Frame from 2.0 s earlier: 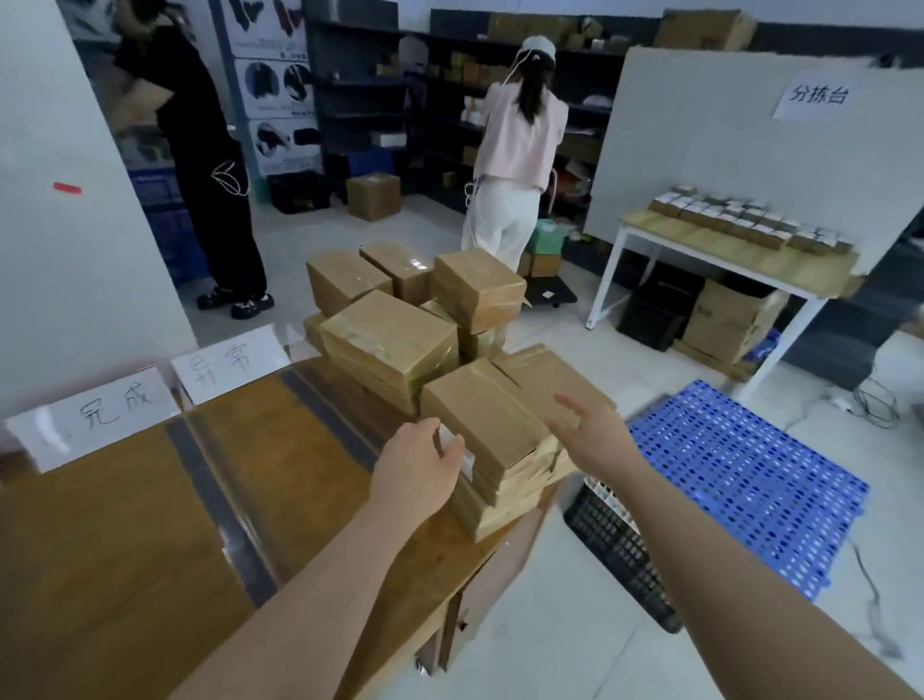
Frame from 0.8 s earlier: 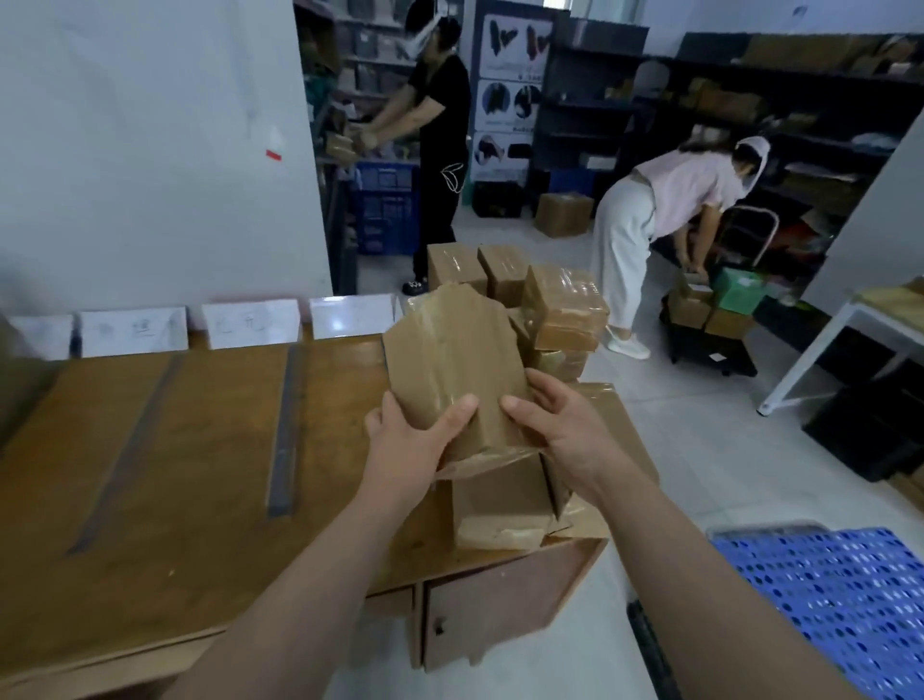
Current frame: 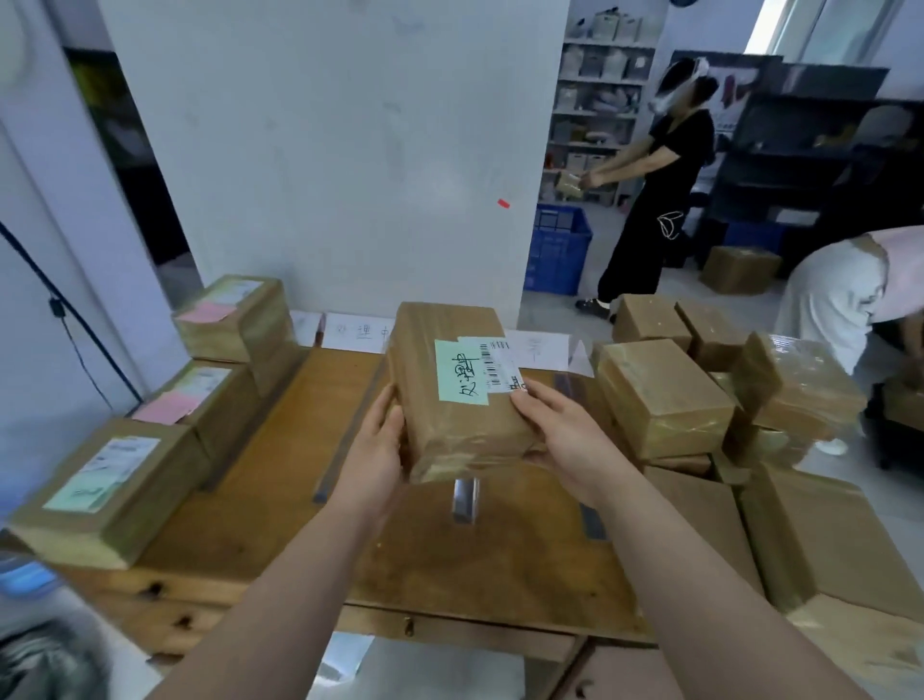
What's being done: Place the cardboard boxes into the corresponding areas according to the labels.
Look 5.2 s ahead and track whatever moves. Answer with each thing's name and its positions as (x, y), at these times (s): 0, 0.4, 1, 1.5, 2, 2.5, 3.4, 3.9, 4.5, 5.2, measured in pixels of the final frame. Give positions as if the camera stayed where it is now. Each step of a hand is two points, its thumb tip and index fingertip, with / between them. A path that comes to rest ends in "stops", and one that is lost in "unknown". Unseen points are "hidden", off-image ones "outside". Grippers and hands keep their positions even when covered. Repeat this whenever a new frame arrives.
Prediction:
small cardboard box with green 处理中 note: (458, 390) (364, 399) (355, 363) (330, 332) (327, 336) (339, 346) (346, 357) stops
left hand: (398, 401)/(399, 377) (314, 391)/(328, 397) (283, 330)/(293, 357) (274, 322)/(284, 324) (284, 320)/(287, 309) (301, 334)/(303, 320) (314, 346)/(313, 336) (314, 341)/(309, 336) (337, 310)/(345, 301) (611, 437)/(611, 410)
right hand: (514, 389)/(504, 375) (391, 373)/(401, 370) (376, 324)/(391, 338) (355, 313)/(369, 328) (338, 327)/(354, 321) (340, 343)/(363, 335) (350, 354)/(372, 348) (351, 350)/(372, 342) (372, 323)/(395, 307) (698, 481)/(724, 473)

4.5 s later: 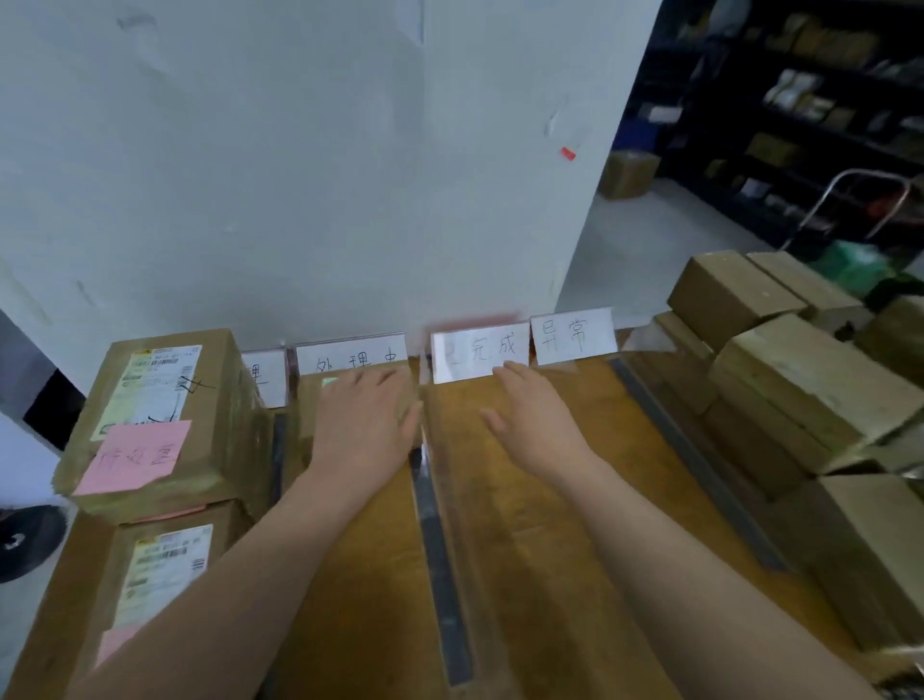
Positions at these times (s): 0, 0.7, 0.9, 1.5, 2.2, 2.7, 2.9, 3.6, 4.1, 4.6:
left hand: (417, 396)/(409, 370) outside outside outside outside outside outside outside/(638, 688) outside outside
right hand: (481, 402)/(495, 360) outside outside outside outside outside outside (830, 666)/(791, 635) (519, 610)/(500, 595) (200, 670)/(206, 641)

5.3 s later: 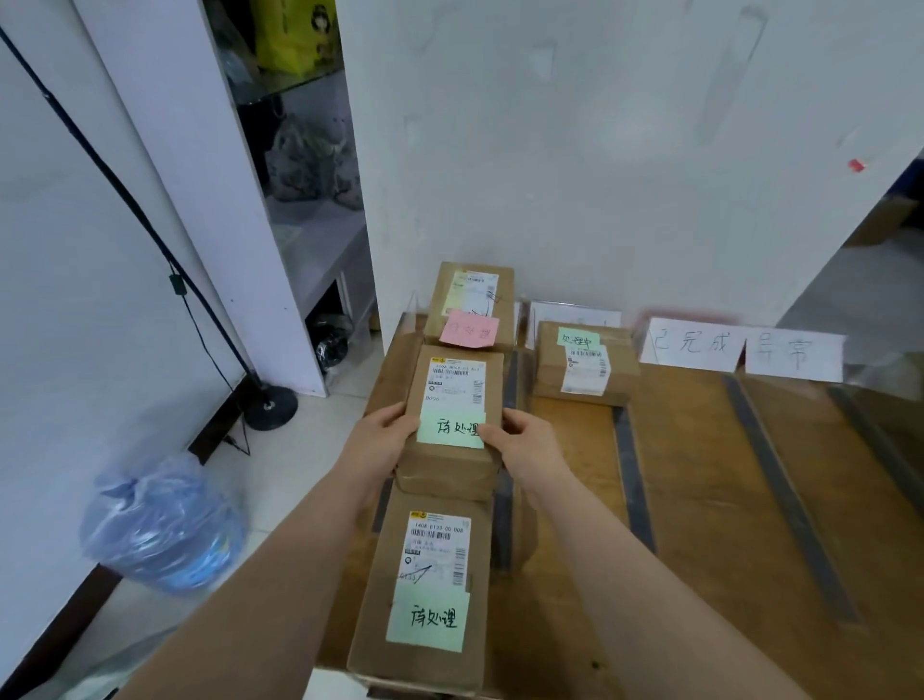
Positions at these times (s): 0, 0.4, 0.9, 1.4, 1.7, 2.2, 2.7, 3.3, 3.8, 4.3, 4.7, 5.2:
taped cardboard box with green 已完成 note: outside outside outside outside outside outside outside outside outside outside (920, 492) (770, 418)
left hand: (420, 414)/(425, 400) (436, 395)/(431, 374) (743, 467)/(727, 417) outside outside outside outside outside outside outside outside/(895, 469) (771, 411)/(729, 399)
right hand: (479, 427)/(485, 409) (511, 413)/(534, 386) (829, 502)/(838, 464) outside outside outside outside outside outside outside outside (833, 422)/(831, 410)

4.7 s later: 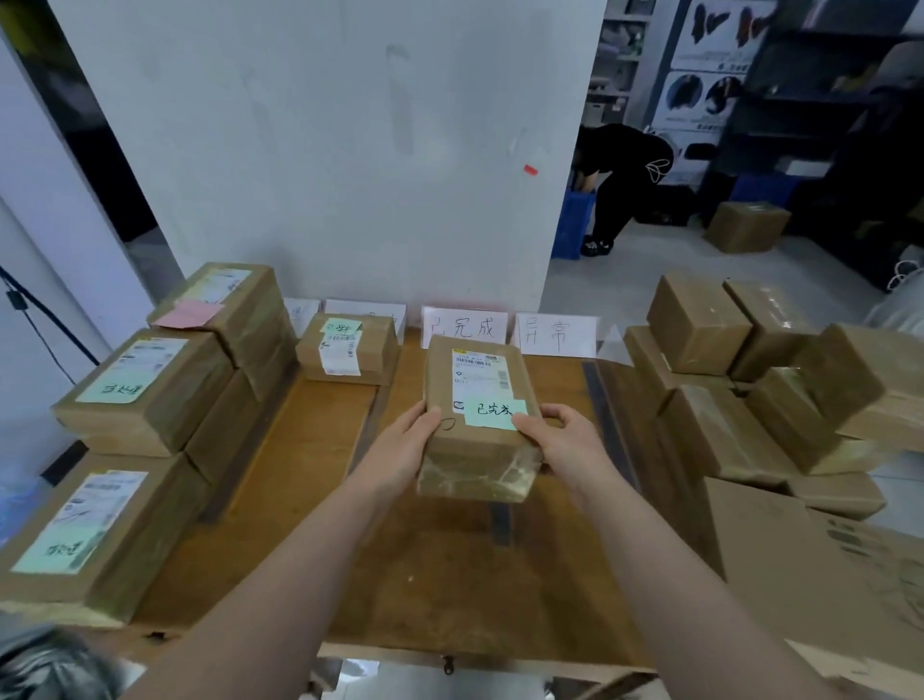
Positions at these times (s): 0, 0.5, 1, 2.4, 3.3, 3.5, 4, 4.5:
taped cardboard box with green 已完成 note: (479, 417) (458, 379) (455, 367) (452, 358) stops
cardboard box marked 2716 with green 已完成 note: (772, 570) (772, 570) (772, 570) (772, 570) (764, 582) (788, 606) (883, 607) (919, 581)
left hand: (437, 403)/(435, 395) (426, 368)/(418, 364) (422, 367)/(420, 357) (648, 421)/(651, 393) (781, 612)/(758, 593) (807, 628)/(778, 603) (852, 655)/(802, 575) (899, 616)/(915, 616)
right hand: (513, 414)/(528, 407) (477, 375)/(497, 369) (470, 373)/(489, 364) (697, 441)/(724, 421) (865, 632)/(847, 637) (913, 657)/(888, 649) outside outside

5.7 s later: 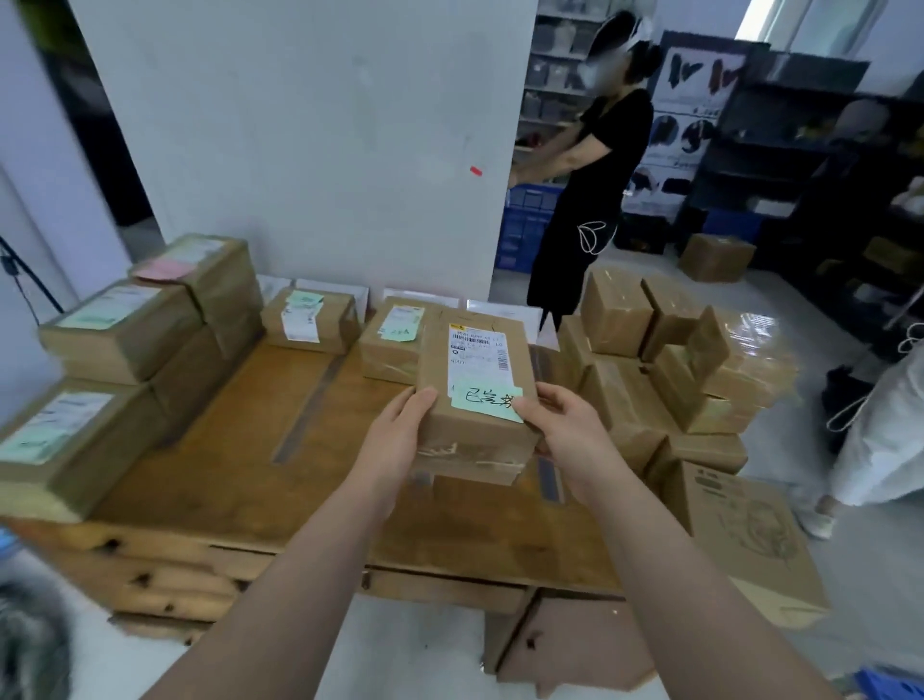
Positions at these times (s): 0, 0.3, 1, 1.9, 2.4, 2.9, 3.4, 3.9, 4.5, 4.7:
cardboard box marked 2716 with green 已完成 note: (476, 394) (399, 380) (383, 404) (388, 400) stops
headphone-print cardboard box with yellow note: (744, 537) (744, 537) (744, 537) (744, 537) (744, 537) (744, 537) (727, 543) (713, 551) (741, 524) (728, 520)
left hand: (435, 381)/(437, 387) (341, 361)/(354, 370) (334, 396)/(332, 385) (340, 381)/(341, 369) (429, 361)/(436, 343) (646, 454)/(644, 428) (717, 506)/(694, 489) (717, 512)/(701, 502) (848, 510)/(740, 475) (807, 502)/(774, 496)
right hand: (515, 398)/(525, 383) (417, 376)/(434, 366) (385, 403)/(402, 391) (398, 390)/(420, 378) (474, 394)/(495, 378) (738, 500)/(752, 481) (824, 568)/(840, 564) (815, 554)/(803, 559) (853, 511)/(813, 508) (833, 517)/(798, 502)

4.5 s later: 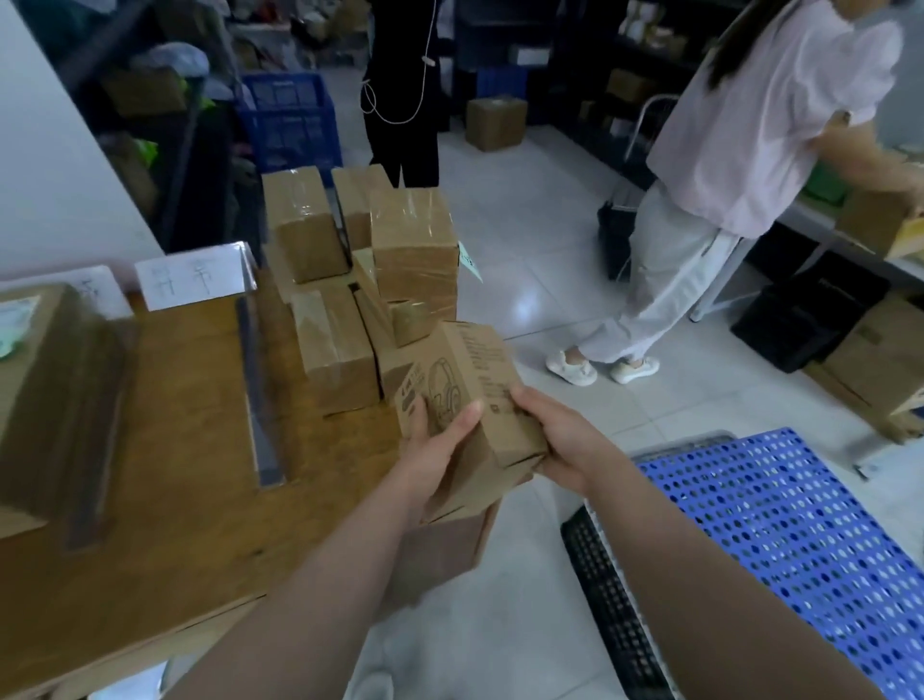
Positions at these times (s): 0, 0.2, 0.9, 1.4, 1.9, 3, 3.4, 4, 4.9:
headphone-print cardboard box with yellow note: (469, 419) (455, 422) (419, 458) (365, 415) (79, 448) outside outside outside outside
left hand: (487, 399)/(427, 384) (457, 405)/(450, 399) (407, 458)/(357, 444) (319, 447)/(275, 422) outside outside outside outside (176, 292)/(180, 258)
right hand: (514, 387)/(491, 394) (496, 401)/(471, 396) (439, 483)/(466, 462) (396, 424)/(433, 392) (125, 452)/(183, 393) outside outside outside (331, 305)/(359, 266)

